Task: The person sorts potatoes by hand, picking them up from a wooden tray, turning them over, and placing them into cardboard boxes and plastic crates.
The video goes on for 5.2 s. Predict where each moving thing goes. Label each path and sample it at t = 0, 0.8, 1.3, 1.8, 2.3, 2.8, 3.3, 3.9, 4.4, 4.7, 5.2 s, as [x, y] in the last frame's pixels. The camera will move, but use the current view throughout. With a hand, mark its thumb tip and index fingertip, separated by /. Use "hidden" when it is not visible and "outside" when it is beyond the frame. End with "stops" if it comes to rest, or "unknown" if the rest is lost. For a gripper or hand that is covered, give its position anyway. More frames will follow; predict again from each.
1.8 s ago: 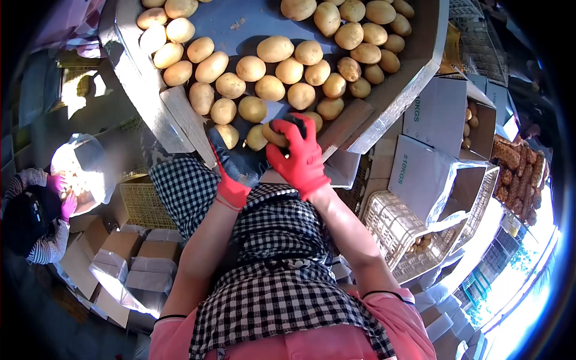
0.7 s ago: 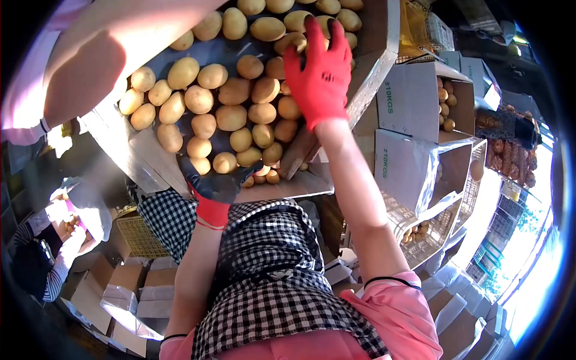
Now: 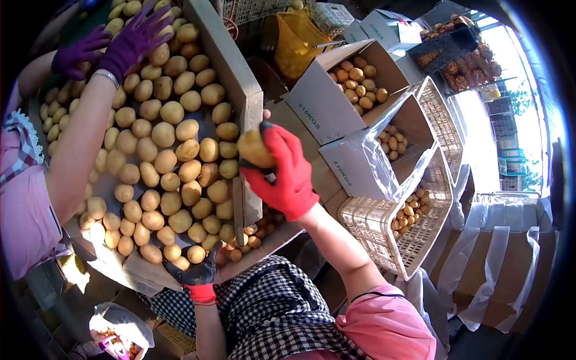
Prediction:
large yellow potato: [256, 148] [368, 84] hidden hidden hidden hidden hidden hidden hidden hidden hidden
large yellow potato: hidden hidden hidden [343, 92] [396, 92] hidden hidden hidden hidden hidden hidden
left hand: [203, 251]/[180, 242] [119, 149]/[83, 123] [129, 124]/[96, 98] [118, 118]/[87, 93] [75, 99]/[51, 78] [59, 94]/[38, 77] [56, 95]/[36, 81] [57, 93]/[37, 81] [56, 94]/[38, 83] [59, 88]/[41, 76] [113, 147]/[102, 137]
right hand: [249, 159]/[271, 120] [355, 93]/[358, 82] [346, 90]/[350, 88] [341, 79]/[342, 82] [405, 80]/[400, 81] [358, 85]/[362, 76] [346, 88]/[352, 74] [351, 70]/[362, 79] [355, 66]/[361, 83] [347, 80]/[350, 85] [428, 98]/[433, 92]

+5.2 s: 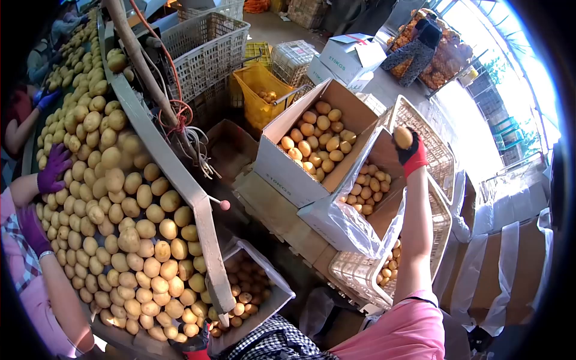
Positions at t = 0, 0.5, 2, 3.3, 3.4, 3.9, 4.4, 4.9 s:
round yellow potato: hidden hidden hidden [196, 333] [212, 337] hidden hidden hidden
oval yellow potato: hidden hidden hidden [149, 318] [149, 318] [149, 318] [149, 318] [168, 327]
left hand: [101, 267]/[91, 251] [165, 339]/[172, 318] [176, 338]/[180, 325] [166, 341]/[178, 320] [165, 340]/[179, 320] [174, 334]/[180, 319] [169, 341]/[177, 320] [168, 341]/[177, 318]
right hand: [397, 134]/[402, 123] [191, 329]/[178, 312] [186, 330]/[175, 307] [196, 337]/[186, 321] [211, 339]/[200, 322] [208, 306]/[196, 291] [172, 338]/[153, 324] [185, 333]/[171, 332]

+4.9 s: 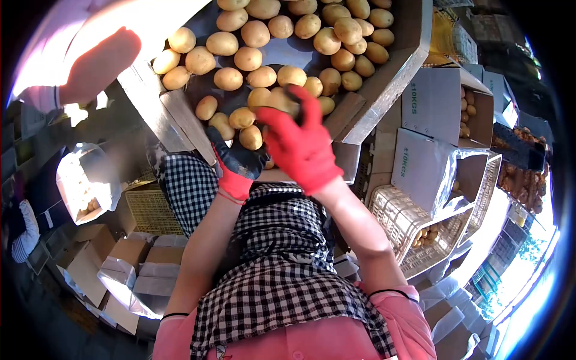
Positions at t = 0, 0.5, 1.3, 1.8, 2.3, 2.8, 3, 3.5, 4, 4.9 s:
oval yellow potato: hidden hidden hidden [258, 123] [347, 84] [405, 134] [469, 170] hidden hidden hidden
left hand: [210, 126]/[249, 108] [215, 132]/[238, 118] [213, 125]/[243, 109] [212, 131]/[242, 110] [219, 125]/[251, 111] [215, 127]/[245, 114] [222, 131]/[237, 121] [217, 131]/[241, 113] [220, 136]/[226, 126] [222, 134]/[229, 120]
right hand: [288, 127]/[281, 110] [258, 139]/[267, 105] [255, 114]/[262, 87] [273, 132]/[265, 111] [357, 125]/[379, 106] [400, 125]/[413, 105] [404, 146]/[422, 127] [248, 132]/[229, 114] [261, 136]/[279, 97] [257, 108]/[287, 78]

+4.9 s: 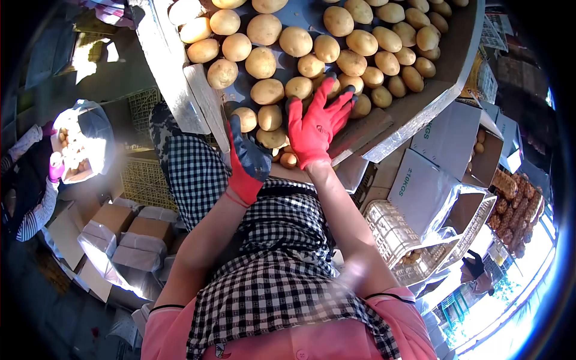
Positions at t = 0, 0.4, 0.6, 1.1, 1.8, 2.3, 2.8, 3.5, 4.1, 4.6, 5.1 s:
oval yellow potato: hidden hidden hidden hidden hidden [308, 151] [298, 160] [485, 199] hidden hidden hidden
left hand: [242, 121]/[252, 107] [249, 128]/[254, 118] [237, 117]/[257, 107] [247, 125]/[245, 112] [231, 114]/[256, 107] [236, 106]/[265, 104] [240, 104]/[264, 100] [235, 113]/[263, 109] [243, 127]/[251, 119] [242, 118]/[248, 113] [237, 108]/[270, 98]
right hand: [286, 102]/[324, 79] [271, 107]/[302, 77] [284, 93]/[320, 69] [275, 117]/[302, 88] [280, 83]/[299, 52] [306, 163]/[305, 148] [296, 168]/[299, 150] [464, 188]/[485, 199] [272, 116]/[306, 85] [285, 112]/[311, 82] [254, 115]/[260, 84]

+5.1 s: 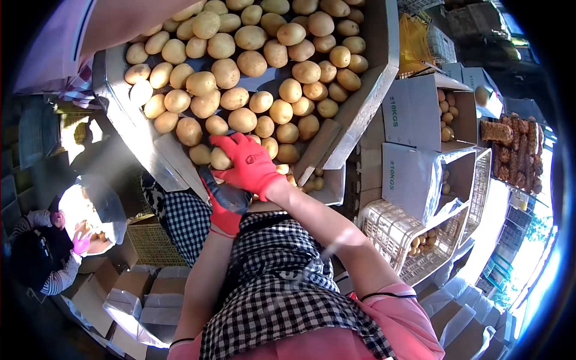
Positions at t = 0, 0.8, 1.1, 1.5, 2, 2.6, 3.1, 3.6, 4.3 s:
oval yellow potato: hidden [259, 149] [436, 140] hidden hidden hidden hidden hidden hidden
large yellow potato: hidden [186, 135] [186, 135] [186, 135] [186, 135] [184, 132] [185, 129] [231, 147] hidden
left hand: [204, 162]/[230, 145] [216, 173]/[231, 161] [210, 158]/[241, 145] [204, 159]/[226, 141] [218, 168]/[233, 158] unknown
right hand: [216, 164]/[215, 137] [243, 159]/[252, 135] [413, 141]/[439, 130] [227, 158]/[209, 144] [226, 123]/[233, 89] [193, 149]/[177, 132] [182, 145]/[181, 129] [239, 159]/[242, 127] [240, 121]/[255, 102]

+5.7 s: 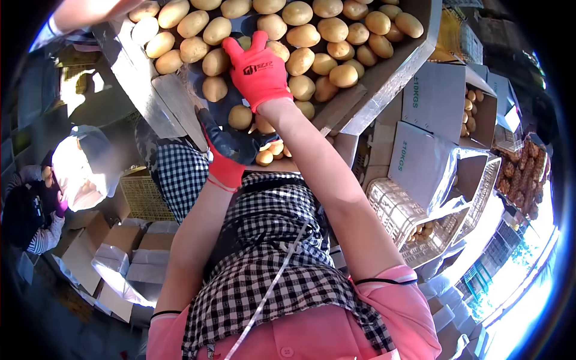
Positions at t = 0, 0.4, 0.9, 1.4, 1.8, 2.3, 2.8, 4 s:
oval yellow potato: [245, 45] [478, 124] hidden hidden hidden hidden hidden hidden
left hand: [207, 104]/[237, 91] [243, 107]/[249, 95] [201, 106]/[234, 96] [211, 92]/[233, 95] [211, 90]/[242, 92] [221, 141]/[223, 131] [279, 135]/[279, 127] [228, 107]/[247, 96]
right hand: [239, 65]/[231, 43] [401, 85]/[437, 78] [247, 129]/[266, 94] [267, 138]/[267, 130] [306, 173]/[307, 156] [239, 108]/[228, 83] [251, 89]/[241, 70] [237, 74]/[239, 48]

